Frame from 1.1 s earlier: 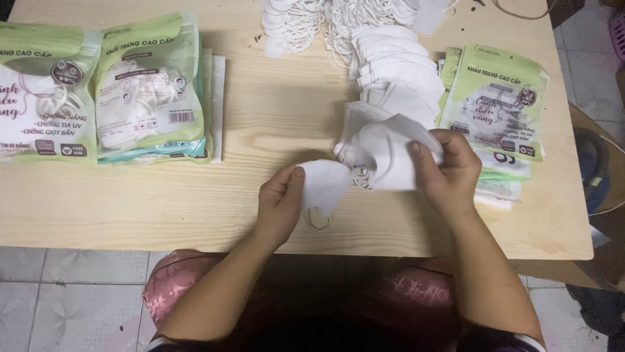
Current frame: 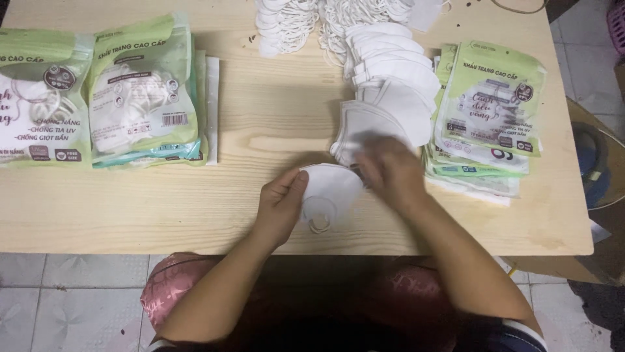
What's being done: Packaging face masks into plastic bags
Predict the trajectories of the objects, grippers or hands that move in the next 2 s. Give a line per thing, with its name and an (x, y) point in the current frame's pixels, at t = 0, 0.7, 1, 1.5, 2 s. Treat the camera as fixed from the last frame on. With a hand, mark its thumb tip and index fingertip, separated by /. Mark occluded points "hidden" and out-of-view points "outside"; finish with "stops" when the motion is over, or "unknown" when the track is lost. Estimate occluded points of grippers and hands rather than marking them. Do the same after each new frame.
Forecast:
white folded face mask: (369, 127) (367, 135) (378, 159) (339, 197) (337, 195)
right hand: (348, 155)/(361, 151) (374, 134)/(380, 127) (404, 142)/(409, 137) (348, 173)/(346, 168) (345, 165)/(346, 155)

